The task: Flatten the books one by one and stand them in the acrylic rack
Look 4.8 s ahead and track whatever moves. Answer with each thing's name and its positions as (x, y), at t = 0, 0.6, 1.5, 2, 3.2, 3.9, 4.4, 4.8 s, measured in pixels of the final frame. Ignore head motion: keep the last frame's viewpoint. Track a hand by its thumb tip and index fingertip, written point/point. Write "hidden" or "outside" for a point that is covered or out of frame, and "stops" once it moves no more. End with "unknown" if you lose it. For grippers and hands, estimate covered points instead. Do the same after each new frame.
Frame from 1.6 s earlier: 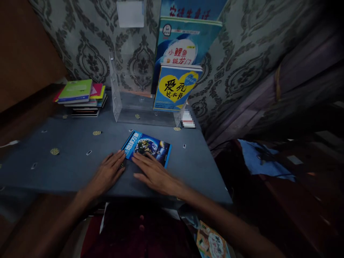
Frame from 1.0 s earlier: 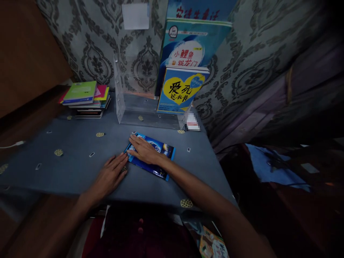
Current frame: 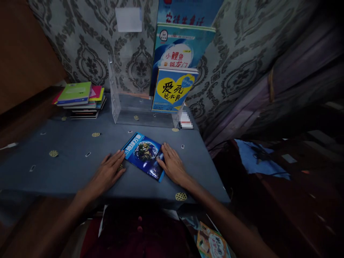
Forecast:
left hand: (124, 168)/(127, 154) (134, 146)/(134, 137) (146, 144)/(145, 135) (159, 143)/(159, 135) (159, 142)/(162, 137) (157, 163)/(164, 156) (157, 164)/(164, 158) (157, 174)/(166, 169)
right hand: (157, 158)/(159, 145) (151, 186)/(155, 164) (151, 186)/(155, 164) (151, 187)/(155, 164) (159, 177)/(154, 164) (159, 178)/(154, 166) (162, 151)/(155, 144) (159, 154)/(153, 146)

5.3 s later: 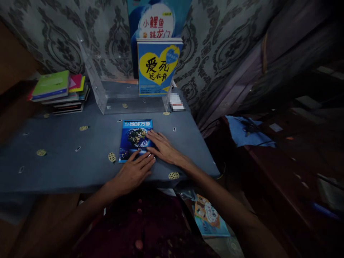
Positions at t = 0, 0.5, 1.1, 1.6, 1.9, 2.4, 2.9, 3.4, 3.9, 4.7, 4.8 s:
blue book with Earth cover: (137, 140) (137, 140) (137, 140) (136, 140) (137, 138) (149, 123) (142, 136) stops
left hand: (150, 171)/(157, 161) (144, 175)/(150, 163) (122, 169)/(124, 154) (120, 139)/(119, 135) (131, 130)/(133, 127) (128, 127)/(136, 124) (123, 141)/(136, 137) (126, 133)/(131, 125) (128, 132)/(131, 125) (141, 128)/(144, 121) (145, 127)/(150, 121)
right hand: (147, 148)/(143, 135) (146, 160)/(143, 144) (146, 162)/(142, 144) (147, 161)/(143, 143) (148, 161)/(144, 144) (167, 117)/(161, 121) (159, 130)/(155, 131) (116, 130)/(117, 121) (127, 129)/(129, 120) (157, 108)/(149, 111) (157, 109)/(149, 111)

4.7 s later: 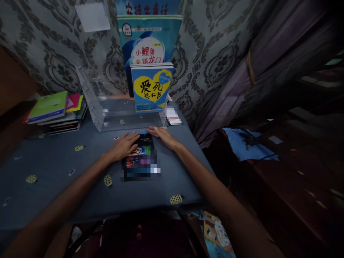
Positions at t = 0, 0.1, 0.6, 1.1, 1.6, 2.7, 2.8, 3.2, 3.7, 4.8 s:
blue book with Earth cover: (139, 155) (139, 155) (139, 155) (139, 155) (139, 155) (139, 155) (139, 155) (139, 155) (139, 155) (147, 144)
left hand: (138, 145)/(142, 137) (142, 144)/(147, 138) (147, 153)/(155, 147) (149, 171)/(160, 168) (151, 179)/(161, 174) (127, 196)/(129, 180) (127, 196)/(129, 180) (125, 194)/(130, 181) (117, 164)/(133, 158) (130, 138)/(132, 141)
right hand: (153, 126)/(146, 127) (153, 126)/(146, 127) (152, 128)/(145, 128) (150, 128)/(144, 128) (145, 139)/(142, 134) (152, 165)/(145, 154) (146, 170)/(136, 161) (131, 179)/(132, 159) (143, 170)/(143, 152) (157, 162)/(149, 145)

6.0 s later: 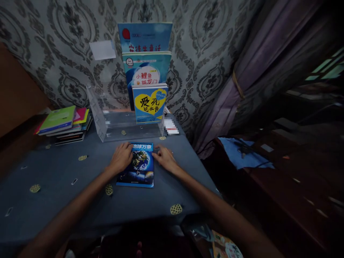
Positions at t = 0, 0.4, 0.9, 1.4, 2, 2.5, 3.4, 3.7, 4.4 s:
left hand: (131, 152)/(134, 147) (144, 152)/(147, 146) (146, 151)/(150, 145) (140, 149)/(136, 142) (151, 152)/(154, 145) (152, 153)/(154, 144) (149, 149)/(152, 144) (148, 149)/(152, 144) (148, 154)/(153, 149)
right hand: (152, 154)/(152, 149) (148, 154)/(146, 147) (147, 155)/(146, 145) (147, 155)/(146, 146) (154, 152)/(151, 139) (155, 151)/(151, 140) (154, 156)/(146, 152) (153, 159)/(144, 152) (155, 164)/(145, 157)

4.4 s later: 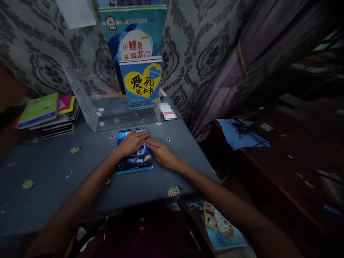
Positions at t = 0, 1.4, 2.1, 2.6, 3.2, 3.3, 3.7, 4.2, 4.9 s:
left hand: (145, 141)/(150, 136) (145, 151)/(151, 145) (146, 160)/(153, 155) (146, 169)/(153, 161) (139, 178)/(149, 166) (137, 180)/(147, 167) (127, 184)/(134, 169) (121, 158)/(120, 148) (124, 148)/(124, 144)
right hand: (153, 151)/(141, 144) (159, 167)/(144, 160) (159, 170)/(147, 166) (159, 171)/(148, 171) (159, 172)/(149, 172) (159, 172)/(149, 172) (159, 172)/(149, 173) (147, 156)/(141, 149) (149, 148)/(148, 136)

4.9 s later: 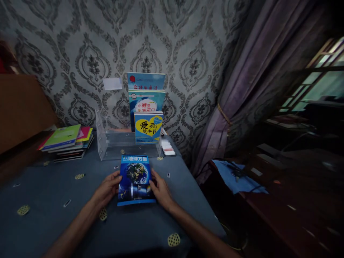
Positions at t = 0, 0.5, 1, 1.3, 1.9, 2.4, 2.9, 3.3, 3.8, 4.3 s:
blue book with Earth cover: (135, 178) (139, 162) (137, 162) (142, 149) (148, 135) (148, 141) stops
left hand: (127, 178)/(127, 174) (127, 166)/(129, 158) (125, 167)/(127, 162) (129, 153)/(131, 149) (136, 139)/(138, 135) (136, 143)/(135, 141) (137, 142)/(134, 139) (137, 143)/(134, 137) (136, 143)/(135, 137) (135, 146)/(136, 136)
right hand: (149, 182)/(149, 169) (154, 168)/(155, 154) (153, 170)/(150, 158) (156, 155)/(154, 146) (160, 139)/(157, 133) (161, 140)/(159, 134) stops

